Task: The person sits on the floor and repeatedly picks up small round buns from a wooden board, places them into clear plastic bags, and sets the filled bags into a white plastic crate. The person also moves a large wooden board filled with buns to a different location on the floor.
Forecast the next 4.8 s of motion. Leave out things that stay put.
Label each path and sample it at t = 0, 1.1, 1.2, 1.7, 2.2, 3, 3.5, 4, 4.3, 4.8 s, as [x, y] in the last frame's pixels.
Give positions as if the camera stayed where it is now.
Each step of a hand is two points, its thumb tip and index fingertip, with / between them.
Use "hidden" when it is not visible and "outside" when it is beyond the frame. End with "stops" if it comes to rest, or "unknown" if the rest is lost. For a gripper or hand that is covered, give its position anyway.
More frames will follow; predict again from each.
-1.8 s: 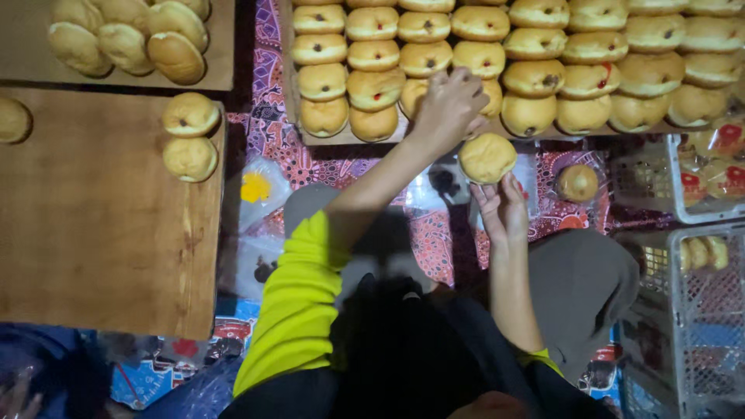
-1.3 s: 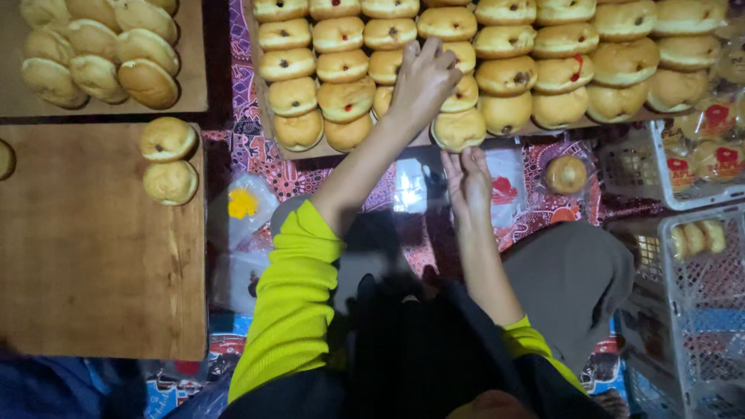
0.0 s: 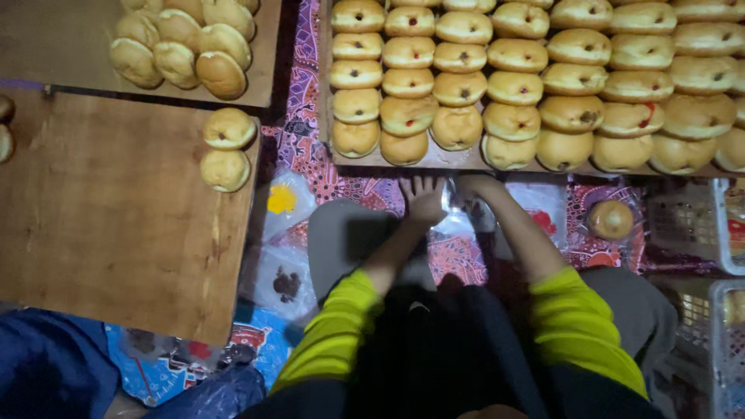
golden round bun: [456, 127] [457, 211] [454, 202] [474, 282] [467, 273] [460, 263] [635, 209] stops
clear bag with dark logo: [456, 200] [436, 185] [455, 188] [475, 261] [483, 288] [459, 263] [635, 209] stops
clear bag with dark logo: hidden hidden hidden hidden hidden hidden [461, 205] [460, 206] [439, 241] [323, 154]
left hand: [453, 209]/[436, 174] [421, 195]/[443, 189] [455, 200]/[458, 190] [457, 255]/[472, 251] [471, 334]/[486, 320] [440, 294]/[436, 273] [456, 227]/[450, 188] [442, 203]/[421, 182] [422, 201]/[439, 206] [301, 154]/[318, 139]
right hand: [462, 189]/[460, 169] [444, 243]/[520, 200] [442, 243]/[522, 200] [498, 267]/[493, 250] [503, 332]/[480, 302] [486, 282]/[470, 250] [480, 207]/[483, 201] [506, 200]/[491, 194] [474, 273]/[470, 262] [651, 107]/[660, 97]

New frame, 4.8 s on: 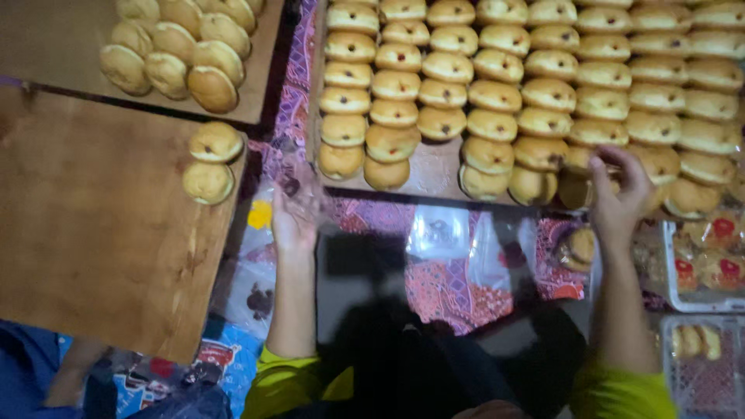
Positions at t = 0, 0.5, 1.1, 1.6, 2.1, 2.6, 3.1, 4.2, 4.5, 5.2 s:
golden round bun: [584, 244] [584, 244] [584, 244] [584, 244] [584, 244] [584, 244] [584, 244] outside hidden hidden
clear bag with dark logo: [584, 244] [584, 244] [584, 244] [584, 244] [584, 244] [584, 244] [584, 244] outside hidden hidden
bun in clear wrapper: [572, 257] [572, 257] [572, 257] [572, 257] [572, 257] [572, 257] [572, 257] outside outside outside
round bun with dark filling: hidden outside [423, 233] [424, 241] [468, 365] [434, 366] [397, 305] hidden hidden hidden
clear bag with dark logo: [296, 190] [302, 172] [383, 198] [421, 235] [468, 357] [434, 363] [397, 305] hidden hidden hidden
left hand: [274, 190]/[292, 175] [286, 164]/[305, 158] [368, 212]/[393, 199] [423, 238]/[436, 234] [473, 327]/[478, 327] [412, 340]/[433, 334] [383, 325]/[383, 315] [595, 341]/[602, 314] [538, 329]/[541, 309] [507, 311]/[508, 297]
right hand: [596, 164]/[603, 156] outside [421, 259]/[497, 209] [467, 310]/[532, 282] [485, 343]/[483, 322] [433, 335]/[427, 332] [413, 317]/[413, 311] outside [734, 323]/outside outside

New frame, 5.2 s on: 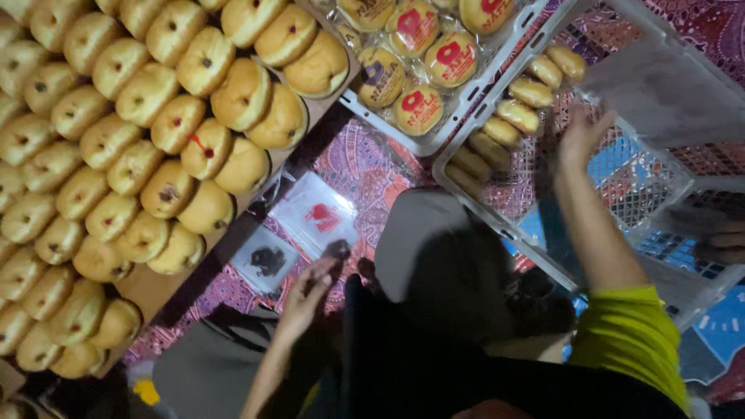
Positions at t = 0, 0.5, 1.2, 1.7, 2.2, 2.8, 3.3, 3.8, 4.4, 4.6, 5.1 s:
bun in clear wrapper: hidden [602, 144] [507, 202] [492, 183] [492, 183] [492, 183] [492, 183] [492, 183] [492, 183] [492, 183] hidden
wrapped bun with red logo: [418, 109] [418, 109] [418, 109] [418, 109] [418, 114] [418, 120] [410, 96] [323, 86] [422, 80] [421, 79] [417, 76]
wrapped bun with red logo: [452, 59] [452, 59] [452, 59] [452, 59] [452, 59] [443, 66] hidden hidden [445, 32] stops
wrapped bun with red logo: [487, 10] [487, 10] [487, 10] [487, 10] outside hidden hidden hidden outside outside outside
left hand: [332, 280]/[332, 260] [346, 254]/[346, 230] [477, 176]/[472, 167] [484, 158]/[477, 149] [456, 59]/[436, 31] [421, 121]/[404, 102] [412, 116]/[397, 68] [350, 106]/[301, 62] [432, 80]/[416, 61] [428, 87]/[423, 68] [425, 107]/[416, 62]
right hand: [577, 96]/[593, 91] [612, 154]/[618, 154] [470, 161]/[473, 127] [480, 151]/[482, 113] [487, 7]/outside [435, 72]/[440, 40] unknown

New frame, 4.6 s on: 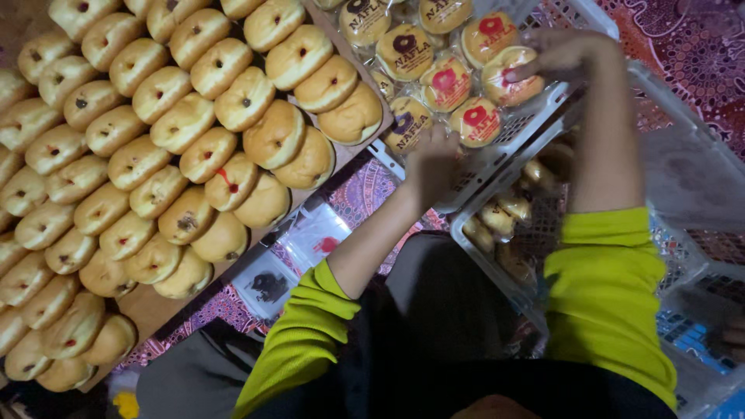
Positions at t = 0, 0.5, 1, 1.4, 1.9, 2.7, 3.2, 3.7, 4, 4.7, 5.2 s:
wrapped bun with red logo: [512, 76] [488, 64] [509, 58] [521, 113] [521, 113] hidden hidden hidden hidden hidden hidden
round bun with dark filling: hidden hidden hidden hidden hidden hidden hidden hidden hidden outside [58, 409]
clear bag with dark logo: hidden hidden hidden hidden hidden hidden hidden [286, 288] [283, 284] [124, 375] [105, 358]
left hand: [452, 159]/[450, 142] [449, 189]/[446, 148] [368, 306]/[362, 282] [327, 351]/[321, 328] [232, 378]/[218, 366] [273, 292]/[259, 282] [287, 295]/[258, 279] [291, 302]/[258, 275] [290, 298]/[254, 271] [95, 388]/[108, 362] [88, 371]/[95, 347]
right hand: [517, 79]/[521, 54] [475, 89]/[506, 36] [500, 84]/[517, 27] [435, 241]/[437, 221] [394, 289]/[399, 264] [330, 253]/[337, 236] [310, 252]/[311, 237] [264, 276]/[255, 264] [263, 277]/[263, 261] outside [107, 409]/[6, 403]

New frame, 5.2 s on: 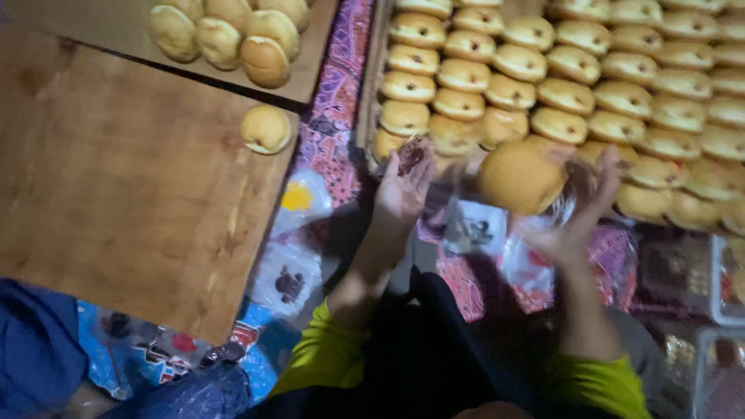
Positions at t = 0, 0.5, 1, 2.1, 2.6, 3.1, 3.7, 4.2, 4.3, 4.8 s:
round bun with dark filling: [523, 176] [497, 220] [513, 369] [396, 314] [465, 322] [462, 315] [460, 301] [472, 300] [477, 306] [474, 311]
clear bag with dark logo: [412, 156] [495, 214] [514, 359] [396, 314] [465, 322] [462, 315] [460, 301] [472, 300] [477, 306] [474, 311]
stack of clear bags with purple logo: [287, 283] [287, 283] [287, 283] [287, 283] [285, 296] [283, 306] [332, 148] [372, 27] [369, 44] [369, 44]
left hand: [389, 150]/[419, 143] [496, 226]/[498, 209] [511, 343]/[525, 330] [376, 340]/[374, 333] [274, 293]/[263, 304] [271, 299]/[255, 298] [328, 124]/[314, 115] [345, 52]/[340, 58] [353, 89]/[331, 81] [464, 247]/[461, 209]
right hand: [503, 204]/[608, 153] [542, 290]/[617, 272] [534, 351]/[532, 333] [415, 321]/[415, 306] [463, 320]/[467, 308] [457, 314]/[459, 302] [463, 304]/[465, 288] [470, 306]/[475, 290] [478, 310]/[487, 298] [473, 227]/[476, 219]

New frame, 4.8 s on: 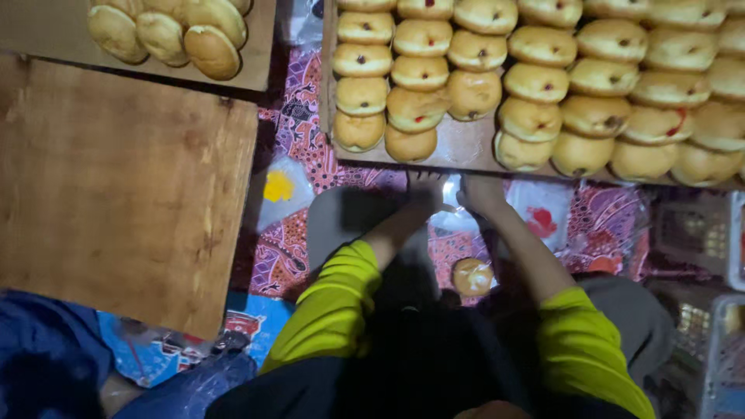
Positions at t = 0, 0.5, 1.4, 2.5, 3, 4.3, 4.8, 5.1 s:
golden round bun: outside outside [464, 152] [482, 358] [423, 308] [491, 273] stops
clear bag with dark logo: [453, 196] [439, 189] [398, 131] [485, 358] [423, 310] [491, 273] stops
clear bag with dark logo: hidden hidden hidden hidden hidden [460, 203] [364, 196] [362, 165]
left hand: [457, 213]/[451, 173] [425, 187]/[418, 159] [381, 120]/[413, 107] [486, 353]/[494, 342] [385, 278]/[392, 277] [419, 196]/[423, 172] [335, 176]/[363, 167] [328, 157]/[357, 141]
right hand: [465, 191]/[467, 182] [451, 249]/[434, 211] [470, 187]/[568, 115] [562, 292]/[546, 275] [451, 269]/[441, 269] [464, 189]/[456, 195] outside [449, 5]/outside

